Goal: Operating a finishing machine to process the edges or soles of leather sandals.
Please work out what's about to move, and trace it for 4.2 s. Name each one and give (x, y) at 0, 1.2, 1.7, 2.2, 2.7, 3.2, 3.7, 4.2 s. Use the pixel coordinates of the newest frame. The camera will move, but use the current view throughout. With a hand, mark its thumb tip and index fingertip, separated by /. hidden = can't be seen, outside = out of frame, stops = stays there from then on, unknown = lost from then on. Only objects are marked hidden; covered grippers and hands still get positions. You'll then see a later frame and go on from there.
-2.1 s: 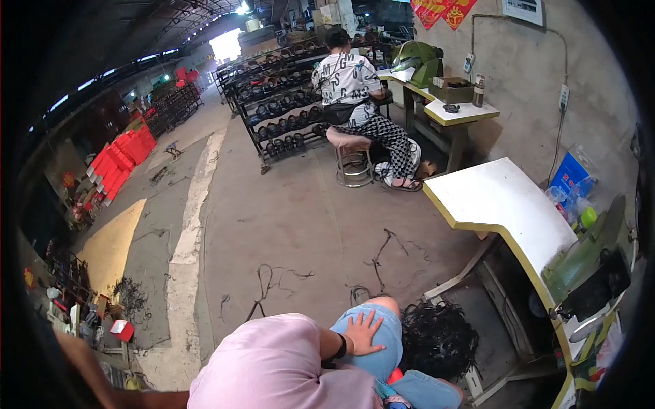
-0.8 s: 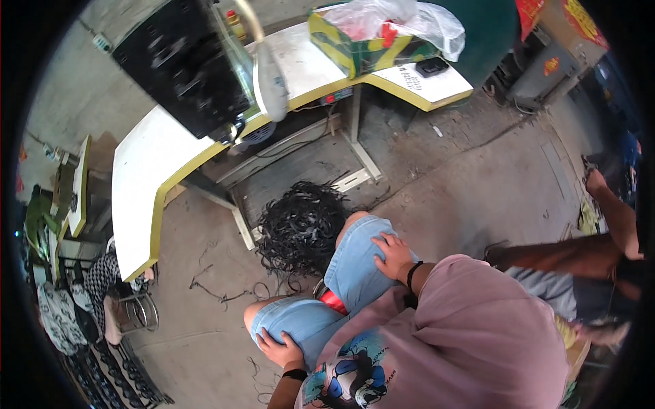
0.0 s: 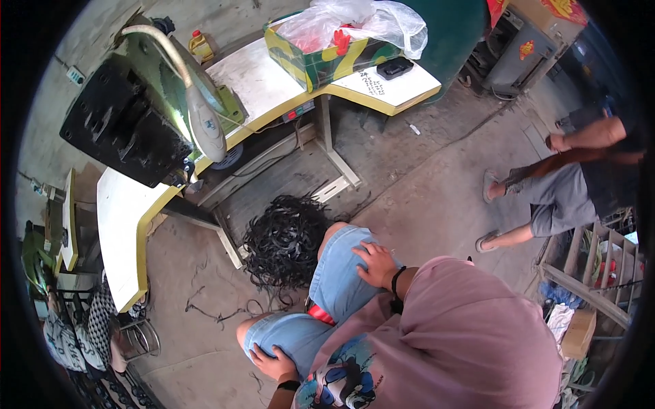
left hand: (273, 348)/(252, 346) (280, 331)/(261, 325) (266, 324)/(247, 319) (262, 326)/(244, 320) (270, 340)/(249, 337) (279, 343)/(257, 341) (280, 343)/(257, 341) unknown
right hand: (359, 268)/(355, 249) (348, 268)/(344, 249) (343, 262)/(340, 243) (340, 266)/(338, 247) (351, 265)/(347, 247) (363, 263)/(356, 246) (363, 262)/(357, 245) unknown

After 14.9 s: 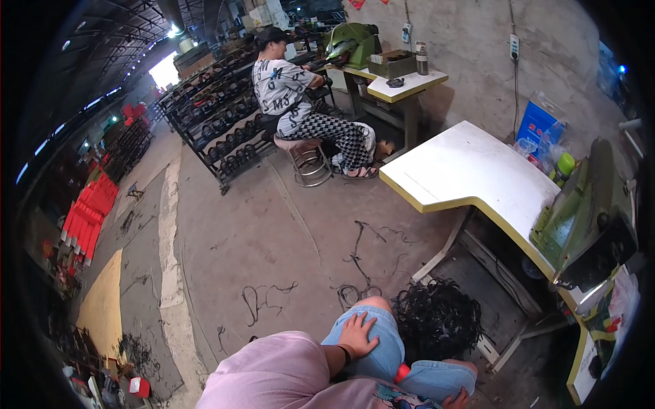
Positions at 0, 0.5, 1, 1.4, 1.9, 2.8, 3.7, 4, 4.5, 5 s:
right hand: (446, 398)/(463, 387) (445, 399)/(463, 389) (446, 398)/(463, 388) (445, 399)/(463, 388) (446, 398)/(464, 387) (448, 396)/(464, 386) (380, 326)/(404, 309) (390, 340)/(403, 336) (388, 348)/(395, 333) (406, 334)/(413, 326)

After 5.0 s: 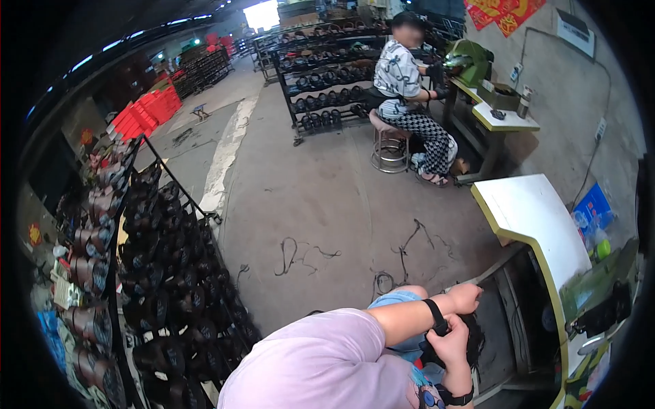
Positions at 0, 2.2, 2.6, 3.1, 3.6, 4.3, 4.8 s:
black metal wheeled shoe rack: (159, 286) (223, 280) (243, 191) (266, 185) (232, 182) (269, 167) (315, 164)
left hand: (474, 303)/(475, 298) (316, 298)/(308, 295) (401, 255)/(400, 245) (319, 260)/(312, 255) (254, 195)/(223, 173) (248, 140)/(245, 130) (284, 123)/(284, 116)
right hand: (429, 331)/(438, 326) (333, 309)/(320, 296) (305, 274)/(290, 248) (337, 206)/(345, 209) (351, 201)/(362, 201) (424, 174)/(430, 165) (456, 157)/(461, 147)

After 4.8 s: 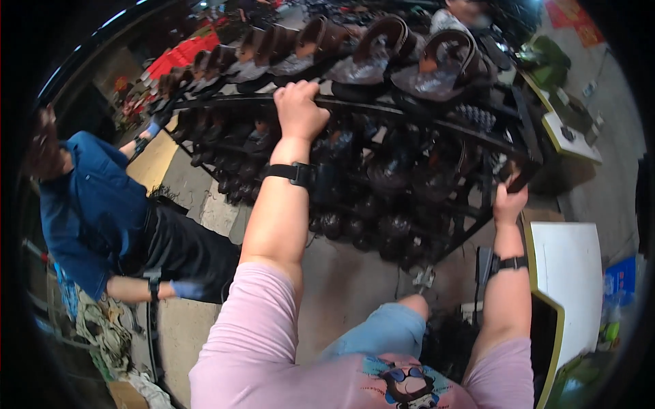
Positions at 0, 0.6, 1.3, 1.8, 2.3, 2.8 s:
black metal wheeled shoe rack: (348, 169) (444, 150) (360, 92) stops
brown leather sandal: (445, 70) (445, 70) (445, 70) (483, 56) (593, 262) (566, 322)
brown leather sandal: (374, 58) (374, 58) (374, 58) (438, 65) (555, 247) (550, 289)
brown leather sandal: (310, 53) (310, 53) (310, 53) (377, 55) (550, 198) (540, 255)
brown leather sandal: (261, 58) (261, 58) (261, 58) (337, 37) (533, 150) (530, 226)
left hand: (317, 100)/(318, 92) (347, 80)/(348, 64) (395, 94)/(385, 76) (375, 49)/(351, 53) (534, 188)/(539, 174) (530, 265)/(531, 238)
right hand: (503, 178)/(511, 168) (528, 148)/(533, 142) (538, 128)/(549, 120) (447, 62)/(464, 60) (566, 261)/(570, 270) (516, 308)/(543, 306)

